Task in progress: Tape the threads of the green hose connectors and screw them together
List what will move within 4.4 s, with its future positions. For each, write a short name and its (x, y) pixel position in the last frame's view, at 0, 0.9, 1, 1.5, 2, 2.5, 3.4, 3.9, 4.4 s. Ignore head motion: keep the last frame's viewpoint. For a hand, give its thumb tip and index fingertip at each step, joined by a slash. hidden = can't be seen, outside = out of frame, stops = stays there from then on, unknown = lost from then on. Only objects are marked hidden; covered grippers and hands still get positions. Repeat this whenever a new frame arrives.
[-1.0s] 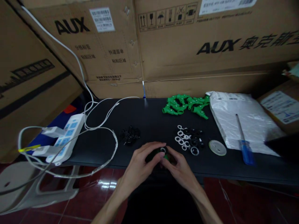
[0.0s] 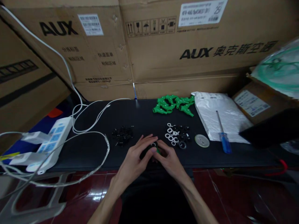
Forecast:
green Y-shaped hose connector: (158, 150) (152, 141) (152, 141) (157, 145) (155, 146) (146, 138) (151, 142) stops
black threaded collar nut: (154, 146) (156, 138) (155, 138) (154, 134) (152, 130) (153, 125) (154, 127) (153, 139) (154, 142)
round metal can lid: (202, 141) (202, 141) (202, 141) (202, 141) (202, 141) (202, 141) (201, 139) (207, 139) (181, 146)
small white washer: (153, 144) (156, 137) (155, 137) (154, 133) (152, 129) (153, 124) (154, 127) (153, 139) (154, 142)
left hand: (153, 150)/(157, 138) (139, 127)/(138, 122) (138, 128)/(137, 124) (152, 140)/(157, 131) (150, 137)/(152, 129) (145, 150)/(149, 140) (157, 132)/(156, 122) (157, 144)/(156, 132) (157, 147)/(157, 133)
right hand: (149, 149)/(148, 149) (150, 141)/(150, 141) (150, 141)/(150, 142) (149, 143)/(149, 142) (148, 145)/(148, 138) (157, 154)/(145, 140) (204, 142)/(206, 137) (201, 137)/(207, 136) (173, 146)/(176, 146)

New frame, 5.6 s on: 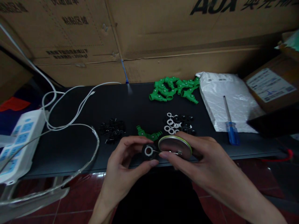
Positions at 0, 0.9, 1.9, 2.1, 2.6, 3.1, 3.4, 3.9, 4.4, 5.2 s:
black threaded collar nut: (149, 151) (148, 150) (150, 156) (149, 156) (147, 151) (157, 148) (162, 149) (168, 150) (183, 137) (188, 125)
round metal can lid: (175, 147) (170, 147) (168, 147) (167, 145) (168, 145) (173, 148) (178, 153) (186, 153) (201, 142) (203, 134)
small white washer: (149, 151) (149, 149) (150, 156) (148, 155) (147, 151) (157, 148) (162, 150) (167, 151) (166, 135) hidden
left hand: (155, 161)/(148, 142) (153, 156)/(150, 142) (154, 163)/(151, 150) (154, 162)/(149, 149) (152, 157)/(147, 144) (155, 154)/(153, 142) (159, 154)/(162, 151) (166, 154)/(167, 153) (166, 140)/(167, 137) (147, 138)/(143, 131)
right hand: (161, 152)/(164, 156) (160, 151)/(158, 151) (157, 153)/(157, 154) (156, 153)/(155, 152) (157, 152)/(158, 153) (167, 149)/(162, 146) (170, 155)/(167, 154) (176, 156)/(172, 155) (190, 143)/(184, 136) (192, 133)/(189, 124)

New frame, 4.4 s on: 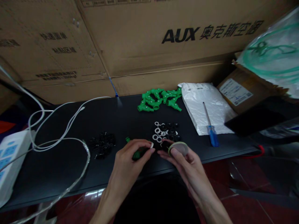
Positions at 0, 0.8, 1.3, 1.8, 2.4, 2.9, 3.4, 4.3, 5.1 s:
green Y-shaped hose connector: (136, 151) (138, 149) (138, 145) (133, 154) (135, 162) (135, 164) (134, 167) (132, 171) (131, 174)
black threaded collar nut: (166, 146) (171, 133) hidden hidden hidden hidden hidden hidden hidden
round metal can lid: (178, 149) (182, 140) (165, 156) (158, 157) (153, 156) (154, 156) (150, 158) (149, 160) (151, 160)
large white washer: hidden hidden hidden (132, 158) (135, 160) (136, 162) (137, 164) (134, 169) (131, 172)
left hand: (152, 150)/(153, 147) (135, 150)/(130, 143) (134, 152)/(129, 147) (137, 163)/(129, 153) (137, 167)/(135, 153) (137, 167)/(137, 154) (136, 169)/(137, 157) (134, 173)/(135, 161) (134, 175)/(132, 162)
right hand: (171, 150)/(167, 144) (173, 140)/(173, 131) (155, 158)/(156, 160) (148, 161)/(149, 165) (143, 162)/(146, 167) (146, 162)/(148, 163) (151, 172)/(142, 159) (145, 169)/(145, 168) (141, 168)/(142, 173)

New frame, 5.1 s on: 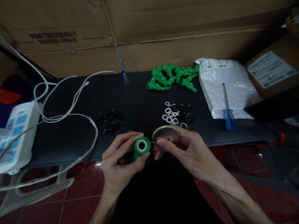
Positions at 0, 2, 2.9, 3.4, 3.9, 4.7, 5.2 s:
green Y-shaped hose connector: (141, 147) (154, 133) (145, 133) (144, 138) (143, 140) (143, 143) (142, 144)
round metal can lid: (166, 134) (167, 132) (172, 130) (171, 135) (168, 135) (165, 135) (165, 136)
large white washer: (142, 146) hidden (147, 132) (148, 135) (150, 136) (150, 140) (148, 141)
left hand: (144, 149)/(143, 136) (153, 144)/(148, 138) (146, 136)/(146, 123) (146, 139)/(147, 129) (146, 140)/(148, 131) (145, 143)/(148, 134) (145, 145)/(146, 136)
right hand: (154, 141)/(155, 146) (162, 132)/(157, 126) (161, 132)/(161, 138) (161, 138)/(162, 144) (161, 139)/(160, 141) (159, 141)/(156, 139) (159, 142)/(160, 146)

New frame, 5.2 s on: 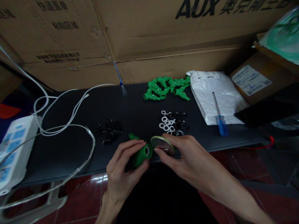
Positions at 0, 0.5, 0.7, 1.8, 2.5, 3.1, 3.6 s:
green Y-shaped hose connector: (141, 154) (141, 155) (142, 155) (143, 159) (143, 144) (152, 150) (153, 149)
large white washer: (147, 151) (147, 152) (147, 152) (145, 157) (142, 146) (140, 147) (139, 147)
left hand: (143, 155)/(145, 146) (143, 154)/(144, 148) (144, 154)/(145, 148) (146, 158)/(142, 151) (147, 151)/(142, 138) (146, 152)/(147, 152) (141, 148)/(140, 150)
right hand: (157, 151)/(158, 155) (163, 156)/(156, 156) (161, 154)/(156, 154) (156, 158)/(159, 161) (163, 146)/(159, 140) (158, 143)/(153, 139) (160, 144)/(156, 141)

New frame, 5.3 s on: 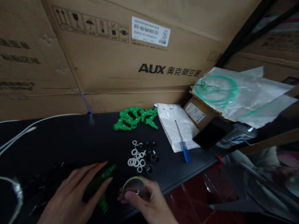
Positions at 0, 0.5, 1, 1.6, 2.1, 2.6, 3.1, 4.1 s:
green Y-shaped hose connector: (97, 187) (101, 176) (105, 166) (103, 171) (103, 171) (102, 175) (102, 172) (96, 170)
round metal can lid: (134, 187) (129, 164) (119, 135) (118, 143) (121, 142) (121, 145) (118, 144) (116, 143)
right hand: (123, 198)/(121, 195) (119, 178)/(120, 172) (106, 146)/(111, 144) (104, 152)/(112, 153) (109, 149)/(114, 152) (109, 151)/(115, 155) (106, 151)/(111, 154) (104, 151)/(109, 153)

